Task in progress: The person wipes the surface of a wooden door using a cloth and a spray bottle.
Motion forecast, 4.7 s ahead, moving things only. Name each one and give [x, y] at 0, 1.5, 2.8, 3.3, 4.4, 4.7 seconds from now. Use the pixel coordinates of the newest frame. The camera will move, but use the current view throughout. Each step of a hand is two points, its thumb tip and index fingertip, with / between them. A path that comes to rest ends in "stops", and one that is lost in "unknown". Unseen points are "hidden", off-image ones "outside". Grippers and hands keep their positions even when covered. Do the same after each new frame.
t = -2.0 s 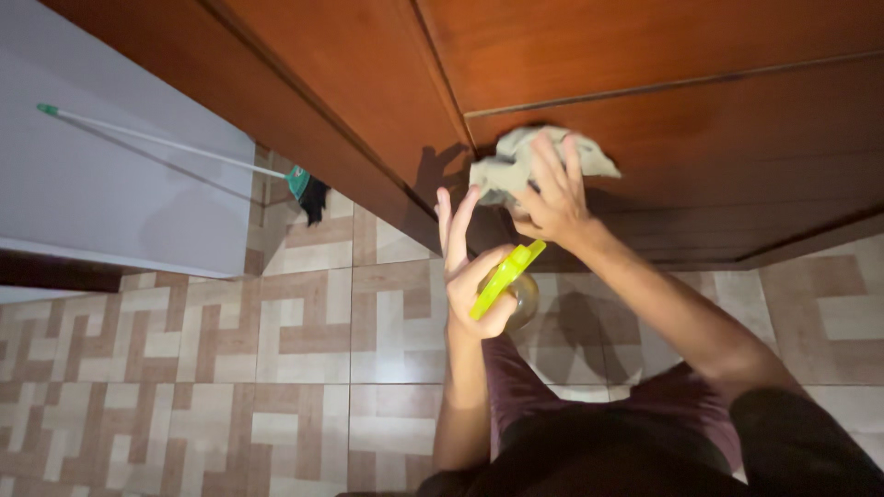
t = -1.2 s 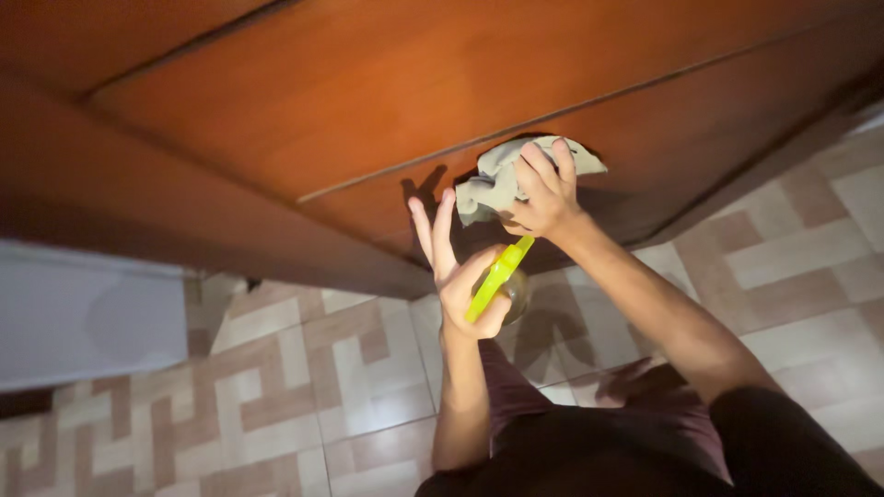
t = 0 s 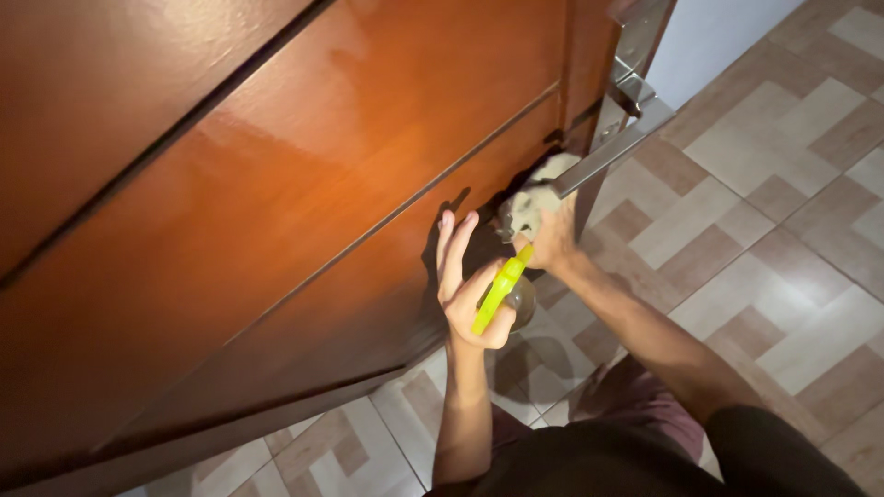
grey-beige cleaning cloth: [536, 196] [550, 199] [575, 168] [579, 181] [561, 184] [554, 206]
clear spray bottle with yellow-green trigger: [507, 294] [556, 292] [581, 276] [578, 273] [567, 287] [544, 296]
left hand: [503, 299]/[502, 259] [555, 287]/[561, 260] [574, 269]/[574, 244] [574, 272]/[573, 244] [563, 284]/[563, 257] [535, 293]/[531, 268]
right hand: [516, 226]/[522, 201] [532, 224]/[538, 204] [562, 198]/[567, 165] [569, 207]/[565, 185] [562, 216]/[551, 187] [549, 230]/[543, 206]

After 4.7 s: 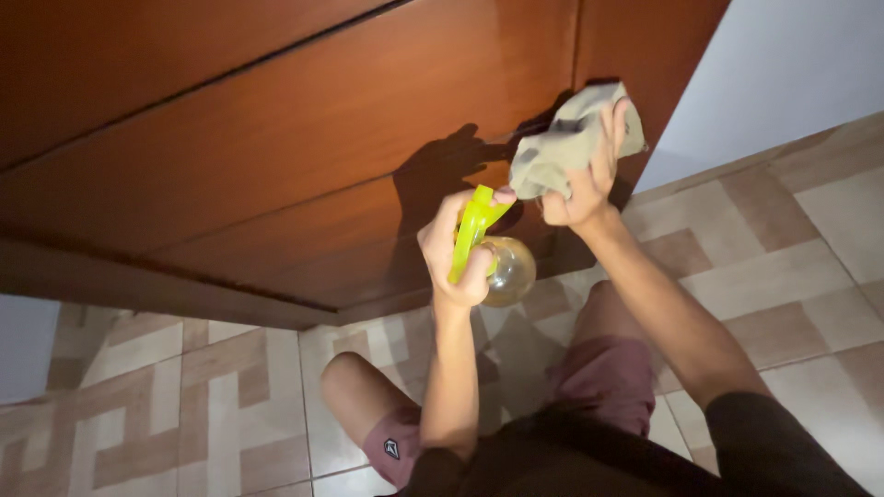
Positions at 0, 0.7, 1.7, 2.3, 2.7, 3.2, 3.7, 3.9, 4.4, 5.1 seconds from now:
grey-beige cleaning cloth: [573, 141] [481, 135] [470, 78] [440, 86] [412, 160] [356, 153] [317, 159] [358, 165] [323, 177] [283, 174]
clear spray bottle with yellow-green trigger: [492, 253] [436, 269] [394, 281] [361, 293] [341, 299] [317, 294] [290, 301] [276, 305] [260, 308] [219, 319]
left hand: [479, 243]/[487, 198] [428, 268]/[432, 226] [387, 278]/[391, 235] [360, 295]/[353, 253] [339, 302]/[332, 257] [311, 293]/[306, 250] [283, 301]/[278, 256] [271, 301]/[271, 258] [254, 307]/[252, 269] [216, 315]/[215, 277]
right hand: [552, 178]/[557, 138] [457, 166]/[466, 143] [443, 129]/[469, 70] [413, 121]/[445, 77] [389, 197]/[395, 181] [342, 192]/[360, 182] [312, 194]/[329, 186] [341, 202]/[363, 185] [311, 213]/[324, 205] [257, 194]/[261, 175]

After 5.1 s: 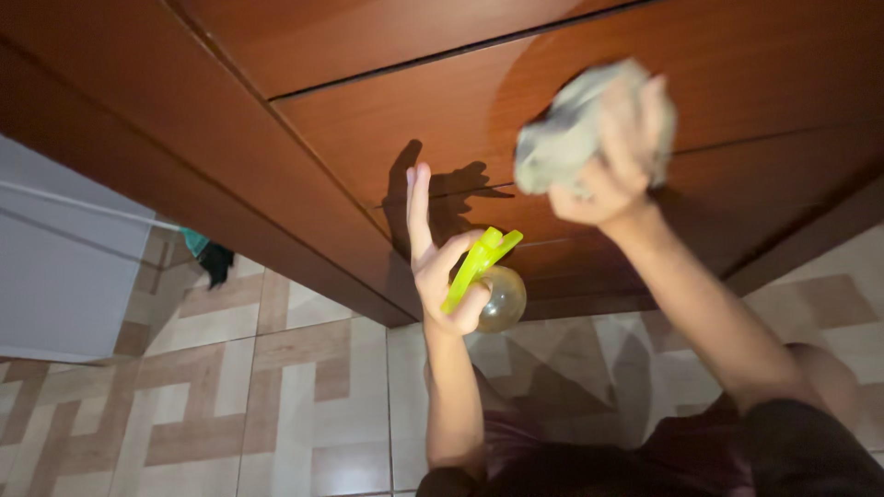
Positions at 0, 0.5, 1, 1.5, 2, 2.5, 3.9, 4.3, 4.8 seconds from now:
grey-beige cleaning cloth: [590, 131] [513, 169] [464, 176] [415, 146] [396, 119] [409, 221] [373, 221] [360, 168] [388, 192]
clear spray bottle with yellow-green trigger: [486, 283] [459, 293] [433, 307] [415, 309] [391, 318] [358, 324] [344, 328] [356, 323] [364, 328]
left hand: [484, 278]/[488, 235] [449, 294]/[450, 245] [432, 305]/[430, 258] [412, 306]/[409, 265] [388, 316]/[386, 273] [344, 325]/[331, 284] [337, 341]/[323, 296] [349, 333]/[337, 288] [359, 336]/[351, 288]
right hand: [545, 152]/[557, 131] [487, 202]/[491, 198] [450, 210]/[464, 205] [389, 191]/[405, 174] [356, 171]/[378, 141] [396, 253]/[386, 239] [352, 254]/[352, 239] [346, 217]/[353, 189] [374, 239]/[384, 209]

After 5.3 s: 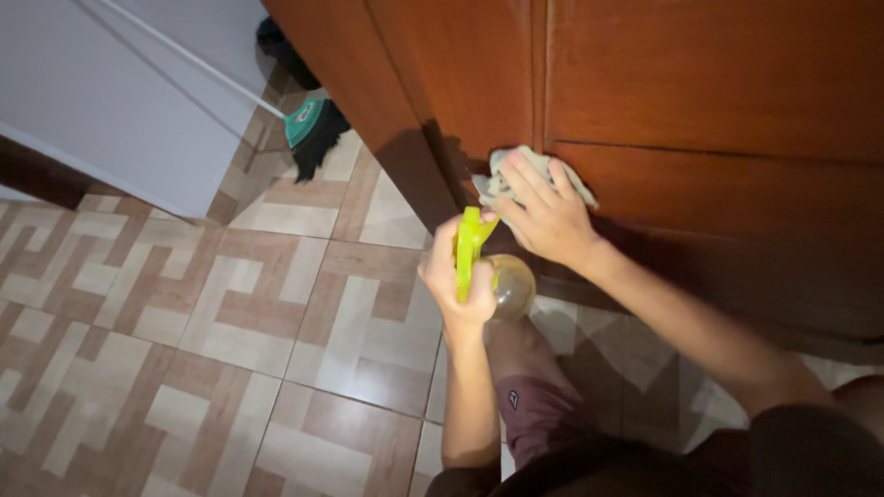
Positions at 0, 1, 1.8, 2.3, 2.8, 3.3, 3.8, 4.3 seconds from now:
grey-beige cleaning cloth: [532, 179] [495, 193] [550, 174] [597, 205] [587, 203] [599, 191] [676, 188] [774, 201]
clear spray bottle with yellow-green trigger: [488, 272] [477, 279] [488, 278] [530, 270] [542, 274] [562, 281] [590, 277] [635, 284]
left hand: [473, 262]/[473, 215] [463, 260]/[463, 221] [480, 264]/[475, 222] [523, 255]/[525, 213] [532, 261]/[537, 218] [554, 271]/[569, 228] [583, 269]/[607, 226] [631, 279]/[655, 242]
right hand: [507, 213]/[504, 202] [482, 216]/[479, 193] [523, 204]/[532, 178] [578, 230]/[590, 213] [583, 231]/[575, 215] [581, 215]/[590, 210] [640, 208]/[681, 183] [728, 215]/[782, 198]

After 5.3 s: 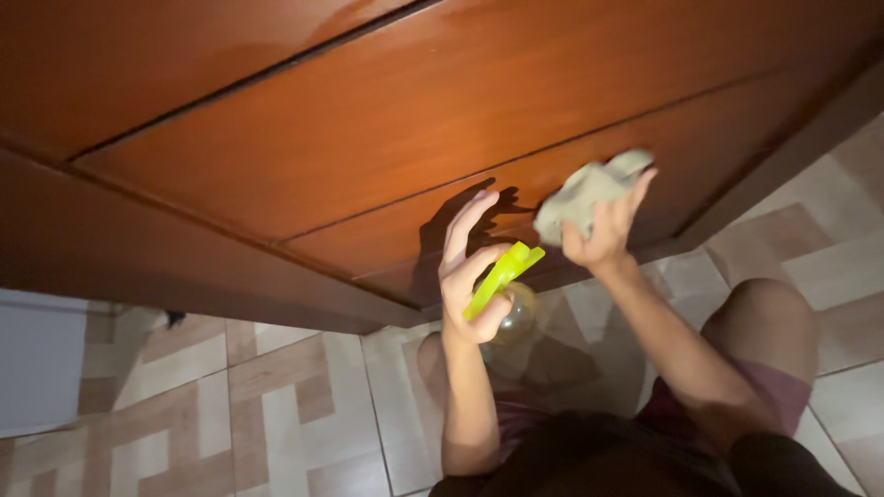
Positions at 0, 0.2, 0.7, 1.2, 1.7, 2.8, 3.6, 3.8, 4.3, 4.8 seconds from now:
grey-beige cleaning cloth: [590, 196] [607, 156] [683, 141] [729, 131] [706, 168] [749, 172] [782, 147] [776, 153] outside [882, 41]
clear spray bottle with yellow-green trigger: [506, 294] [528, 292] [590, 274] [674, 261] [732, 237] [800, 214] [798, 223] [799, 224] [813, 220] [835, 223]
left hand: [503, 294]/[510, 246] [526, 292]/[533, 244] [588, 276]/[601, 230] [674, 262]/[688, 213] [728, 234]/[747, 186] [790, 210]/[809, 160] [792, 221]/[808, 175] [793, 216]/[808, 176] [803, 223]/[831, 165] [823, 224]/[858, 164]
right hand: [570, 213]/[596, 188] [568, 188]/[611, 147] [644, 172]/[691, 129] [683, 163]/[732, 109] [691, 203]/[708, 169] [719, 196]/[740, 161] [739, 169]/[761, 141] [738, 177]/[758, 144] [861, 53]/outside [821, 99]/[849, 38]

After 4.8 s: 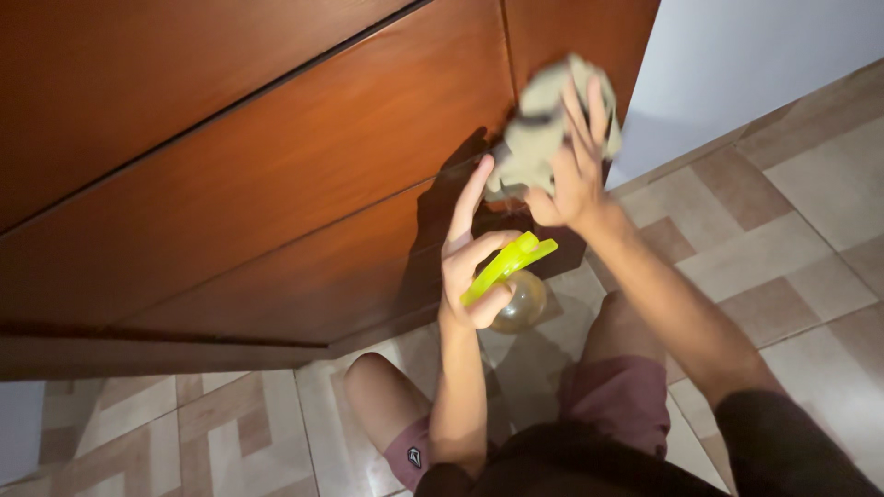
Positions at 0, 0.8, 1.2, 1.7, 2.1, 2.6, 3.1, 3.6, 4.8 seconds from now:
grey-beige cleaning cloth: [552, 130] [583, 68] [527, 145] [487, 120] [503, 170] [472, 206] [383, 249] [311, 273] [194, 312]
clear spray bottle with yellow-green trigger: [511, 284] [516, 285] [500, 285] [473, 291] [468, 298] [422, 326] [346, 376] [269, 408] [179, 435]
left hand: [505, 285]/[523, 236] [508, 285]/[526, 238] [495, 288]/[508, 233] [465, 300]/[470, 247] [464, 301]/[465, 252] [417, 334]/[417, 285] [346, 386]/[330, 341] [267, 416]/[253, 374] [176, 435]/[164, 407]
right hand: [523, 175]/[531, 128] [552, 106]/[618, 33] [494, 182]/[514, 127] [447, 170]/[476, 124] [480, 213]/[496, 181] [455, 246]/[463, 216] [359, 289]/[341, 266] [286, 306]/[267, 295] [175, 346]/[167, 340]

